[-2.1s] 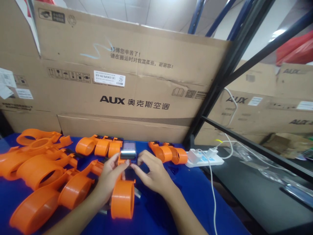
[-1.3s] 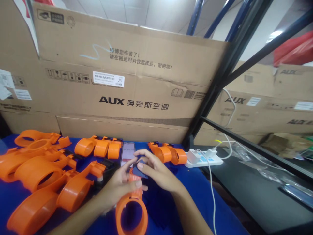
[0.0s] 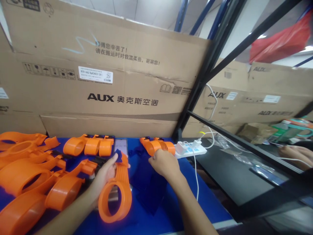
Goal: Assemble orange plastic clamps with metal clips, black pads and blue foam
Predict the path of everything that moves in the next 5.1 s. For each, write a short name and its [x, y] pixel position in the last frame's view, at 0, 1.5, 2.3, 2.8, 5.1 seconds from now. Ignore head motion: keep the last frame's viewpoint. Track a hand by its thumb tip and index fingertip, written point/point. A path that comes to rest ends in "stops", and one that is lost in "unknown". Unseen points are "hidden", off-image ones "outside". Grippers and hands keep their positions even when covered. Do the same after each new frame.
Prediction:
orange plastic ring clamp: [116, 195] [130, 172] [120, 156] [128, 168] [70, 188]
orange plastic ring clamp: [66, 189] [66, 189] [66, 189] [66, 189] [58, 158]
dark blue side piece: [118, 156] [113, 156] [127, 151] [136, 147] hidden
dark blue side piece: hidden [129, 155] [127, 163] hidden hidden
left hand: [119, 152]/[127, 158] [114, 155]/[114, 146] [118, 160]/[112, 150] [128, 182]/[125, 147] [62, 173]/[52, 144]
right hand: [153, 158]/[155, 160] [132, 162]/[130, 149] [134, 173]/[130, 153] [143, 161]/[139, 150] [57, 202]/[79, 170]

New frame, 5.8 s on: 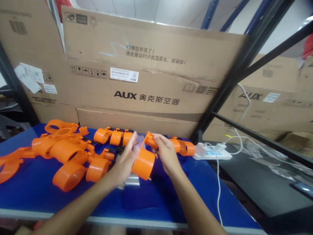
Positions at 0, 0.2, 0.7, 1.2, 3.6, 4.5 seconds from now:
orange plastic ring clamp: [144, 160] [142, 164] [136, 163] [137, 166] [140, 171] [142, 170]
left hand: [140, 152]/[141, 137] [144, 141]/[148, 145] [137, 140]/[136, 144] [140, 139]/[137, 145] [141, 146]/[141, 154] [142, 146]/[140, 150]
right hand: [154, 135]/[149, 136] [152, 136]/[148, 136] [144, 172]/[146, 169] [156, 146]/[157, 150] [158, 146]/[159, 151] [161, 144]/[156, 144]

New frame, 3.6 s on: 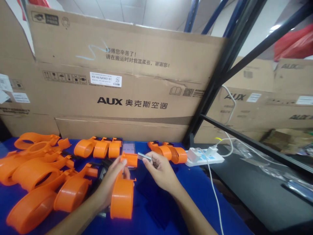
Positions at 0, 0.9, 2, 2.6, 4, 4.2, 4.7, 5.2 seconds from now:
orange plastic ring clamp: [122, 192] [126, 190] [110, 178] [124, 188] [127, 196] [128, 201] [131, 210] [130, 209]
silver metal clip: [145, 157] [144, 154] [112, 142] [126, 150] [130, 156] [133, 159] [136, 166] [134, 165]
black plastic pad: hidden hidden hidden [142, 158] [131, 160] [133, 163] [136, 170] [134, 170]
left hand: [125, 160]/[126, 168] [126, 160]/[125, 163] [108, 148]/[110, 161] [125, 158]/[122, 164] [130, 167]/[129, 166] [133, 168]/[132, 168] [139, 173]/[136, 171] [137, 171]/[136, 170]
right hand: [144, 157]/[146, 163] [146, 156]/[143, 155] [129, 184]/[128, 180] [142, 161]/[140, 155] [147, 164]/[143, 158] [149, 164]/[145, 158] [147, 165]/[145, 160] [149, 166]/[144, 162]

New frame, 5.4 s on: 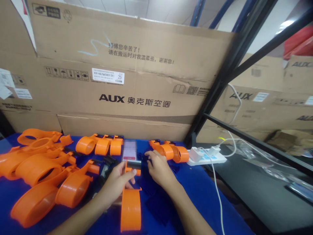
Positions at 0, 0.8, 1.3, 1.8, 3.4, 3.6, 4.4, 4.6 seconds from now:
orange plastic ring clamp: [131, 204] [130, 197] [129, 199] [128, 203] [128, 203] [129, 206] [135, 189] [137, 188]
silver metal clip: [134, 162] [129, 156] [130, 156] [132, 157] hidden hidden hidden hidden
black plastic pad: [134, 166] [130, 160] [130, 160] [131, 161] hidden hidden hidden hidden
dark blue side piece: [145, 160] [141, 160] [138, 164] [140, 165] [131, 164] [131, 168] [126, 161] [125, 160]
dark blue side piece: hidden hidden hidden hidden [154, 159] [149, 163] [139, 159] [140, 161]
left hand: [137, 168]/[136, 166] [133, 162]/[132, 162] [133, 163]/[133, 163] [135, 166]/[135, 161] [131, 161]/[137, 160] [130, 163]/[137, 158] unknown
right hand: [151, 160]/[145, 156] [139, 160]/[146, 161] [138, 167]/[143, 168] [145, 163]/[145, 161] [158, 159]/[157, 160] [149, 159]/[149, 157] [140, 170]/[135, 153] [139, 169]/[134, 154]

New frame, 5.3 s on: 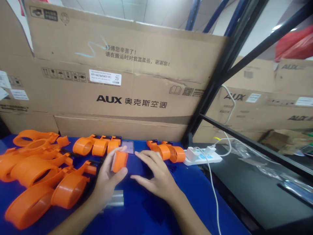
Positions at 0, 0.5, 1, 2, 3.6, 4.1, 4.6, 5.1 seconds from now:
orange plastic ring clamp: [120, 162] [119, 164] [140, 168] [119, 153] [98, 199] [76, 199] [72, 194] [73, 180]
orange plastic ring clamp: [32, 202] [32, 202] [32, 202] [32, 202] [38, 203] [6, 226] outside [89, 198]
black plastic pad: hidden hidden [137, 141] [126, 131] [99, 168] hidden hidden hidden
dark blue side piece: hidden hidden [147, 148] [131, 133] hidden hidden hidden hidden
left hand: [125, 166]/[120, 149] [124, 164]/[117, 155] [138, 186]/[133, 156] [118, 153]/[116, 143] [30, 220]/[47, 185] outside/[8, 205] [7, 234]/outside [89, 216]/[93, 184]
right hand: [134, 177]/[135, 152] [132, 179]/[132, 158] [153, 154]/[144, 145] [139, 161]/[137, 157] [105, 179]/[96, 186] [81, 181]/[81, 178] [79, 182]/[78, 182] [114, 160]/[114, 154]

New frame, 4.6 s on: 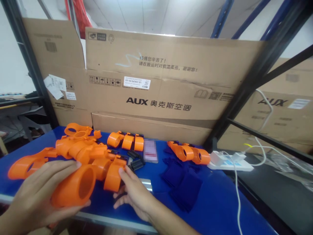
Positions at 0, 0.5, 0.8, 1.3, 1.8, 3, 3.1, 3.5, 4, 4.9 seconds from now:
orange plastic ring clamp: [114, 175] [114, 164] stops
orange plastic ring clamp: [76, 185] [134, 178] [155, 158] [143, 161] [143, 163] [150, 173] [150, 173] [149, 173] [151, 173] [156, 174]
silver metal clip: hidden hidden [146, 181] [146, 181] hidden [167, 146] [168, 146] [167, 147] [166, 150] [163, 147]
left hand: [82, 191]/[82, 166] [132, 192]/[138, 167] [147, 154]/[154, 150] [143, 144]/[147, 154] [140, 143]/[146, 157] [148, 149]/[153, 164] [148, 148]/[153, 164] [145, 149]/[152, 164] [147, 149]/[153, 163] [153, 150]/[152, 158]
right hand: [122, 166]/[117, 167] [150, 152]/[146, 148] [169, 142]/[162, 145] [159, 158]/[158, 159] [150, 179]/[149, 179] [168, 147]/[165, 151] [170, 147]/[167, 150] [168, 148]/[166, 155] [166, 150]/[167, 159] [170, 149]/[167, 151]

